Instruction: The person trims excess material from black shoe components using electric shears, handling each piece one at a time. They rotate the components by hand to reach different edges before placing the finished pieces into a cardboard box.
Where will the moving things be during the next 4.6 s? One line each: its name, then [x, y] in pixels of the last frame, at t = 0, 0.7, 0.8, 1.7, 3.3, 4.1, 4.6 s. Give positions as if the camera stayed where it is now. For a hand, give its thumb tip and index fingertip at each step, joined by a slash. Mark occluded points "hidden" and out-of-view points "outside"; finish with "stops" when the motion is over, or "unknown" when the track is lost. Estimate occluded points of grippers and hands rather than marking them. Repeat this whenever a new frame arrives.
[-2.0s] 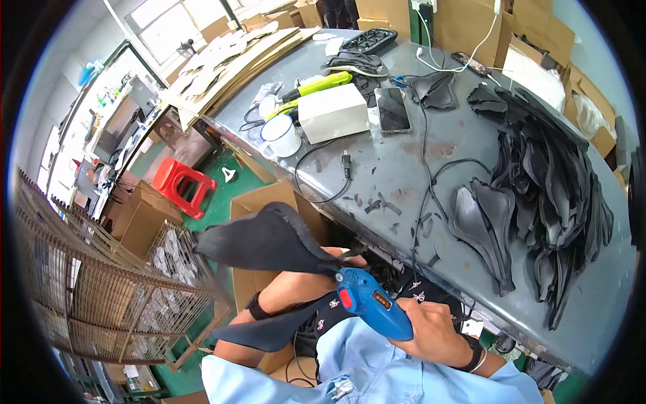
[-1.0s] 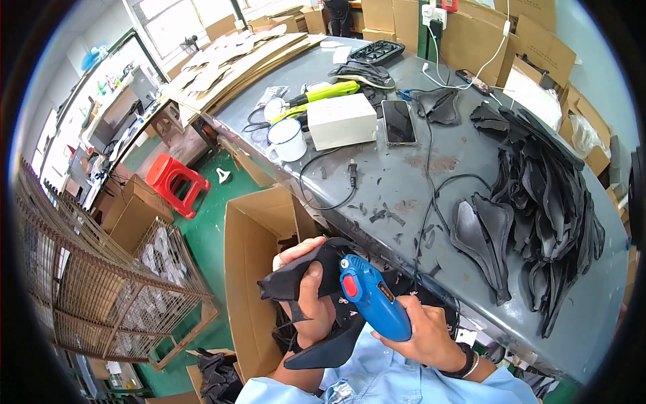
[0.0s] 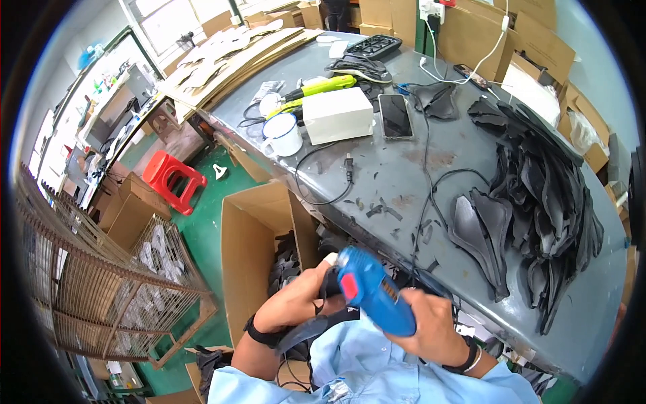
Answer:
blue electric shears: [376, 292] [421, 226] [428, 226] [375, 285] [388, 287] [383, 290] [448, 256]
black forked shoe component: [325, 293] [364, 295] [360, 292] [296, 266] [267, 253] hidden hidden
black forked shoe component: [480, 231] [480, 231] [480, 231] [480, 231] [480, 231] [480, 231] [453, 223]
left hand: [346, 302]/[353, 273] [353, 298]/[360, 267] [345, 290]/[352, 269] [270, 278]/[273, 251] [259, 250]/[261, 248] [413, 219]/[421, 223] [401, 207]/[405, 201]
right hand: [383, 330]/[400, 293] [399, 274]/[422, 243] [401, 272]/[427, 241] [373, 320]/[394, 286] [389, 319]/[406, 292] [390, 322]/[412, 293] [426, 298]/[454, 272]

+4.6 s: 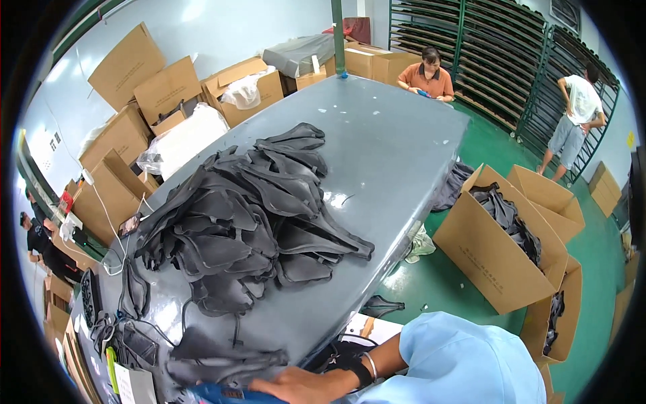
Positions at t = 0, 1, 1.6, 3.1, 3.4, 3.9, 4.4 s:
blue electric shears: [234, 395] outside outside outside outside outside outside
black forked shoe component: [217, 363] outside outside outside outside hidden hidden
left hand: [204, 393]/[203, 381] outside outside outside outside unknown
right hand: outside/[252, 390] outside/[243, 401] outside outside outside outside outside

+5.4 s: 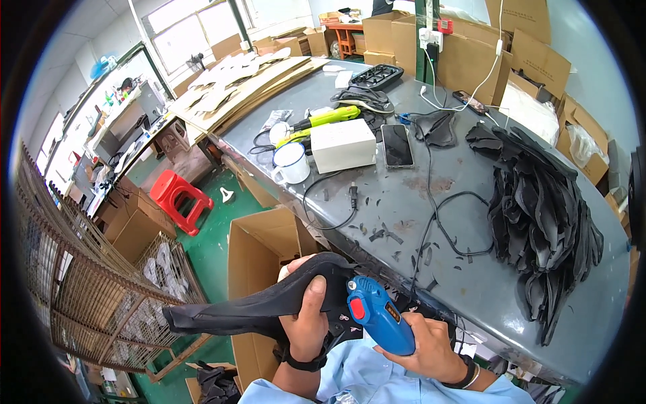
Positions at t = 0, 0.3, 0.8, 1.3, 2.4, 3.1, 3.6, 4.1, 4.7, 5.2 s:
blue electric shears: [381, 315] [382, 315] [375, 321] [376, 318] [379, 313] [384, 319] [374, 328] [377, 328] [377, 325] [383, 316]
black forked shoe component: [288, 295] [285, 288] [295, 258] [306, 289] [282, 313] [224, 279] [225, 270] [236, 284] [275, 277] [292, 260]
left hand: [320, 279]/[310, 256] [329, 280]/[324, 259] [336, 287]/[347, 271] [364, 286]/[364, 277] [318, 281]/[310, 264] [323, 289]/[329, 277] [337, 302]/[343, 292] [337, 305]/[347, 291] [344, 308]/[348, 288] [277, 254]/[274, 234]
right hand: [375, 350]/[400, 317] [377, 351]/[401, 319] [376, 353]/[394, 322] [372, 362]/[387, 319] [376, 353]/[398, 315] [390, 349]/[405, 321] [391, 354]/[396, 324] [391, 355]/[396, 324] [388, 354]/[398, 326] [397, 342]/[406, 314]

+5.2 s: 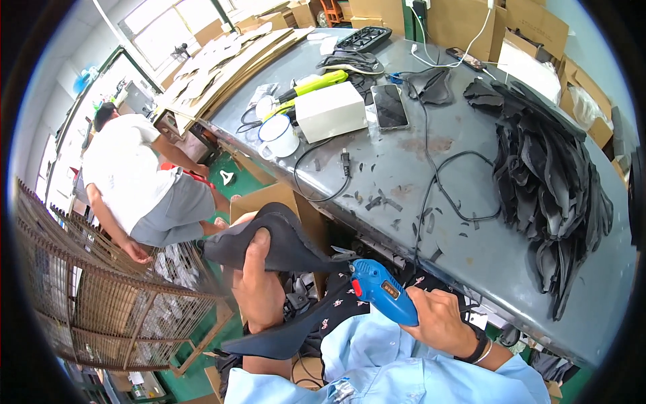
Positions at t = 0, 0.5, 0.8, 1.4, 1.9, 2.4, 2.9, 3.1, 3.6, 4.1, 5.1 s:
blue electric shears: [385, 292] [385, 296] [386, 296] [387, 298] [385, 297] [381, 294] [379, 301] [376, 302] [406, 258] [418, 243] [388, 293]
black forked shoe component: [275, 242] [279, 243] [283, 244] [297, 258] [302, 279] [304, 276] [316, 266] [322, 270] [356, 335] [325, 277] [274, 274]
left hand: [256, 238]/[254, 215] [265, 238]/[257, 222] [273, 240]/[265, 222] [287, 257]/[279, 229] [316, 268]/[294, 245] [324, 269]/[302, 248] [336, 274]/[346, 250] [343, 281]/[355, 255] [393, 335]/[408, 298] [316, 278]/[322, 253] [275, 276]/[285, 250]
right hand: [401, 319]/[408, 290] [403, 322]/[408, 296] [402, 324]/[408, 297] [397, 329]/[407, 298] [385, 335]/[404, 301] [390, 327]/[402, 296] [390, 330]/[403, 299] [387, 333]/[400, 301] [397, 310]/[416, 270] [398, 291]/[423, 257] [398, 321]/[410, 293]

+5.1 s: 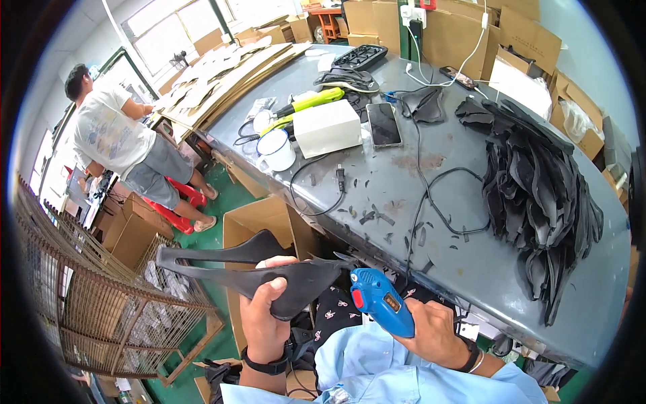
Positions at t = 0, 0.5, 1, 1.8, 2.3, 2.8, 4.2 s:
blue electric shears: [383, 302] [377, 307] [389, 293] [417, 285] [456, 281] [467, 246] [386, 292]
black forked shoe component: [275, 281] [282, 274] [251, 260] hidden hidden hidden hidden
black forked shoe component: hidden hidden hidden [523, 170] [526, 167] [413, 210] [325, 252]
left hand: [277, 282]/[285, 258] [314, 283]/[319, 265] [243, 258]/[248, 257] [424, 172]/[428, 179] [515, 174]/[507, 176] [407, 250]/[414, 241] [305, 271]/[306, 251]
right hand: [393, 330]/[404, 302] [390, 334]/[399, 307] [387, 324]/[405, 296] [405, 314]/[434, 287] [432, 308]/[466, 284] [435, 282]/[461, 263] [378, 325]/[406, 293]

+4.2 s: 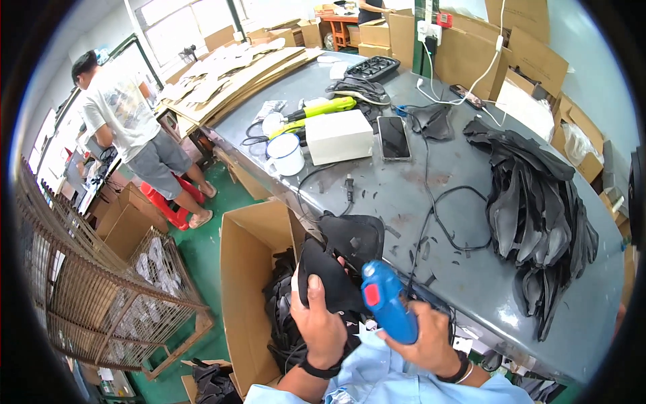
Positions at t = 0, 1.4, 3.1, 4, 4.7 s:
blue electric shears: [390, 302] [364, 314] [431, 235] [417, 239] [400, 244]
black forked shoe component: [338, 261] [328, 266] [330, 296] [333, 299] [321, 313]
left hand: [314, 278]/[314, 258] [313, 302]/[296, 271] [329, 294]/[345, 270] [332, 296]/[352, 272] [345, 303]/[343, 275]
right hand: [381, 334]/[410, 304] [363, 348]/[386, 317] [406, 290]/[420, 258] [396, 294]/[413, 256] [383, 289]/[418, 256]

